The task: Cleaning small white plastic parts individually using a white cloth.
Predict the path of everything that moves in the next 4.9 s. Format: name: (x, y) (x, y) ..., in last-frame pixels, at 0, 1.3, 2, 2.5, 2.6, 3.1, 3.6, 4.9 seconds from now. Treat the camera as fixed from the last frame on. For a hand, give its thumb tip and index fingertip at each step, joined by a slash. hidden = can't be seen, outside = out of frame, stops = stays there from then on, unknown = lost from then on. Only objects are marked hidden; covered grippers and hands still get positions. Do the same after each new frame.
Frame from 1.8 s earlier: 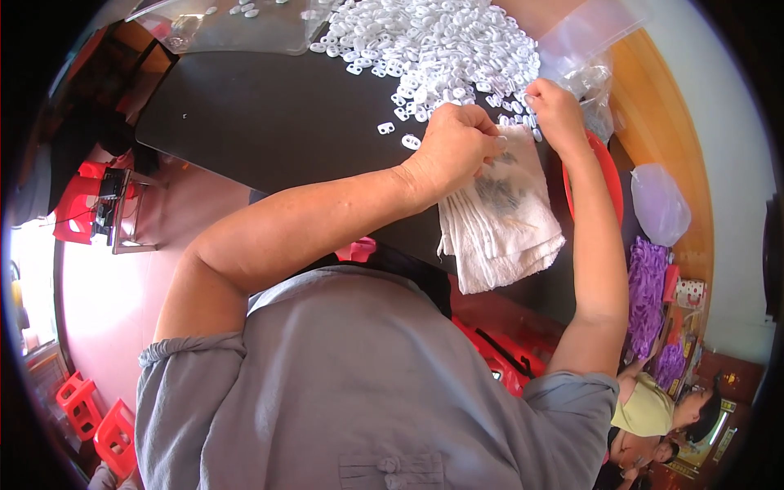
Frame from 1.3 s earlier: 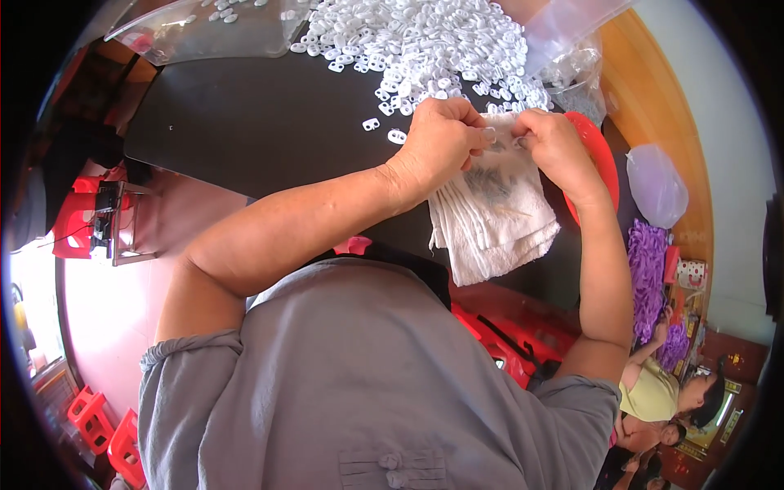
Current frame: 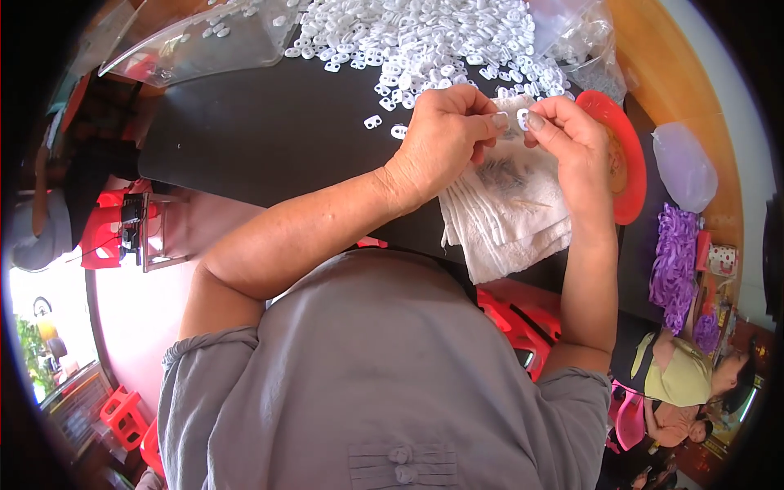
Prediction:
small white oval plastic part: (523, 119) (519, 119) (527, 123) (522, 121) (526, 121) (532, 134) (526, 136) (482, 54)
left hand: (503, 119)/(498, 127) (514, 123)/(505, 127) (520, 128)/(513, 131) (518, 127)/(508, 132) (521, 130)/(510, 132) (526, 148)/(528, 122) (530, 159)/(537, 125) (451, 93)/(445, 72)
right hand: (530, 119)/(527, 123) (529, 119)/(520, 120) (540, 122)/(526, 122) (534, 121)/(517, 131) (539, 117)/(520, 127) (547, 130)/(532, 139) (545, 126)/(518, 130) (553, 128)/(525, 139)

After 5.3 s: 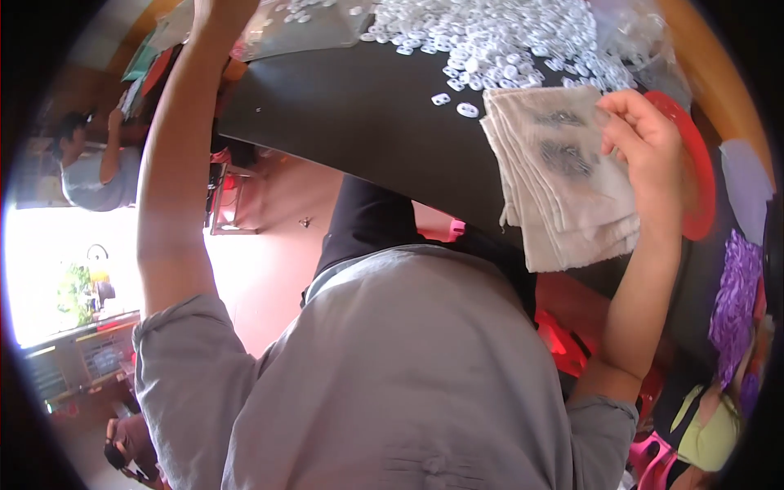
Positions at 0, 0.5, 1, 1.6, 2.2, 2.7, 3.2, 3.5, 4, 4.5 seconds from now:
small white two-hole plastic part: (441, 99) (441, 99) (447, 101) hidden hidden hidden hidden hidden (514, 133) hidden
thin metal wire spring: hidden hidden hidden hidden (594, 145) (598, 139) (586, 132) (586, 122) (584, 112) (578, 123)
left hand: outside (436, 101)/(430, 88) (438, 98)/(434, 86) (446, 106)/(438, 97) (440, 116)/(429, 107) (531, 142)/(520, 133) (580, 132)/(572, 136) (581, 110)/(574, 120) (538, 109)/(531, 111) (511, 137)/(509, 125)
right hand: (606, 120)/(602, 121) (623, 145)/(619, 136) (610, 152)/(604, 142) (593, 151)/(587, 142) (606, 142)/(609, 138) (611, 141)/(614, 136) (603, 135)/(603, 130) (599, 123)/(600, 113) (599, 120)/(599, 112) (593, 128)/(589, 118)

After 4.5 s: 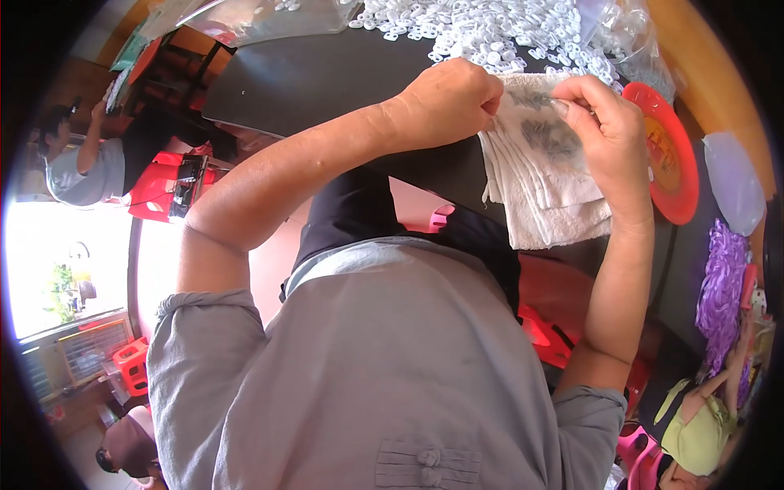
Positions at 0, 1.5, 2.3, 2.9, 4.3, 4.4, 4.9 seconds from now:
small white oval plastic part: hidden hidden hidden (548, 49) (579, 86) stops
thin metal wire spring: (554, 102) (550, 86) (539, 90) (542, 95) hidden hidden hidden
left hand: (487, 120)/(485, 108) (546, 87)/(541, 91) (534, 92)/(529, 97) (535, 101)/(534, 103) (557, 78)/(554, 85) stops
right hand: (569, 106)/(565, 96) (561, 89)/(565, 90) (559, 62)/(559, 62) (549, 51)/(551, 48) (587, 88)/(581, 80) (590, 89)/(583, 82) (583, 86)/(579, 80)

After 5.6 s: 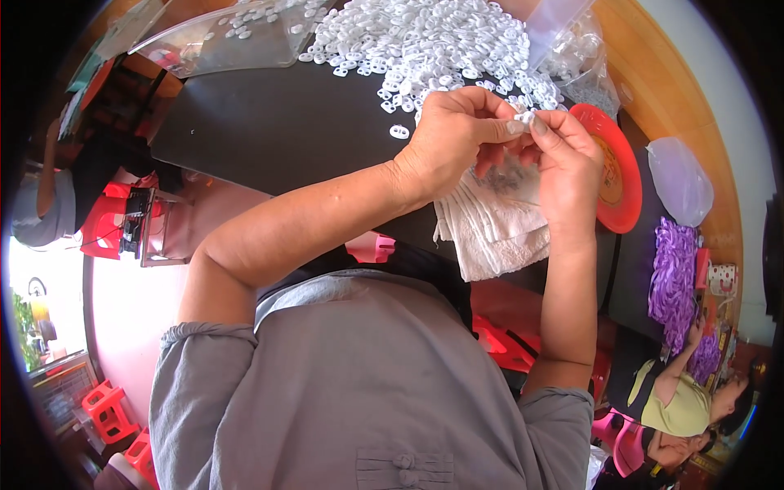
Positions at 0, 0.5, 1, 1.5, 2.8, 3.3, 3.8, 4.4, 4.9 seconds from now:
small white oval plastic part: (524, 119) (523, 135) (524, 136) (526, 139) hidden hidden hidden hidden hidden
left hand: (517, 124)/(509, 126) (528, 152)/(528, 129) (528, 158)/(532, 128) (529, 159)/(531, 132) outside (405, 116)/(406, 104) (494, 186)/(495, 176) (507, 128)/(506, 135) (510, 123)/(511, 130)
right hand: (540, 121)/(530, 118) (538, 127)/(526, 135) (541, 129)/(528, 141) (543, 129)/(528, 139) (570, 117)/(550, 125) (546, 121)/(536, 126) (541, 127)/(539, 131) (539, 134)/(536, 128) (523, 140)/(529, 120)

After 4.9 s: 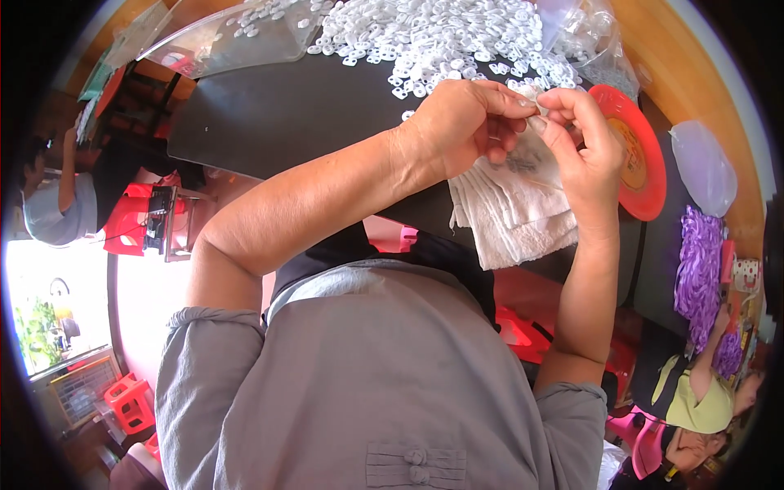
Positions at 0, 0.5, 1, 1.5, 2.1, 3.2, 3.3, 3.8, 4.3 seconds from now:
left hand: (526, 103)/(527, 111) (521, 124)/(523, 136) unknown
right hand: (541, 121)/(545, 100) (555, 123)/(554, 116) (535, 115)/(534, 104) (541, 124)/(538, 115) (500, 151)/(491, 145) (533, 92)/(531, 88) (539, 75)/(535, 71) (534, 82)/(530, 80) (529, 91)/(530, 84)

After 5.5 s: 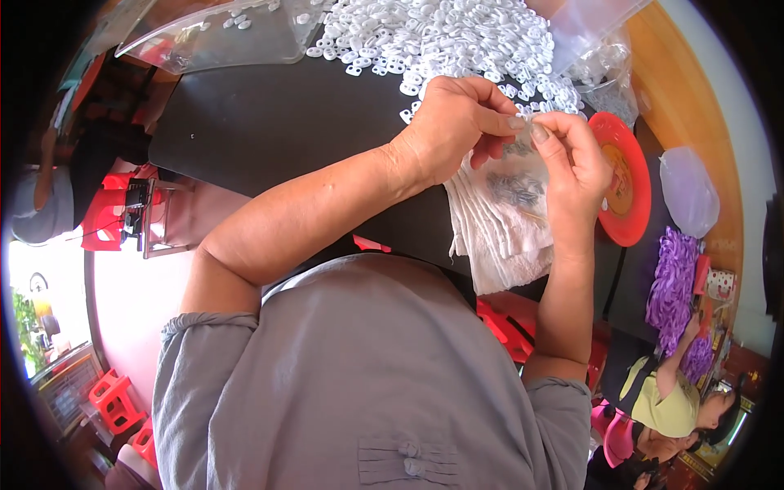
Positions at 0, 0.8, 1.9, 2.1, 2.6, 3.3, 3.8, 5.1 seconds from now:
small white oval plastic part: hidden hidden (544, 79) (555, 104) (546, 128) (544, 130) (533, 127) (541, 152)
left hand: (518, 118)/(511, 121) (512, 127)/(506, 132) (508, 120)/(504, 127) (512, 117)/(506, 126) (528, 126)/(520, 131) (525, 125)/(517, 130) (525, 133)/(516, 133) (544, 172)/(553, 145)
right hand: (539, 129)/(538, 123) (531, 128)/(526, 129) (547, 76)/(540, 77) (564, 99)/(554, 99) (557, 129)/(549, 122) (555, 131)/(546, 122) (546, 131)/(537, 126) (560, 148)/(541, 149)

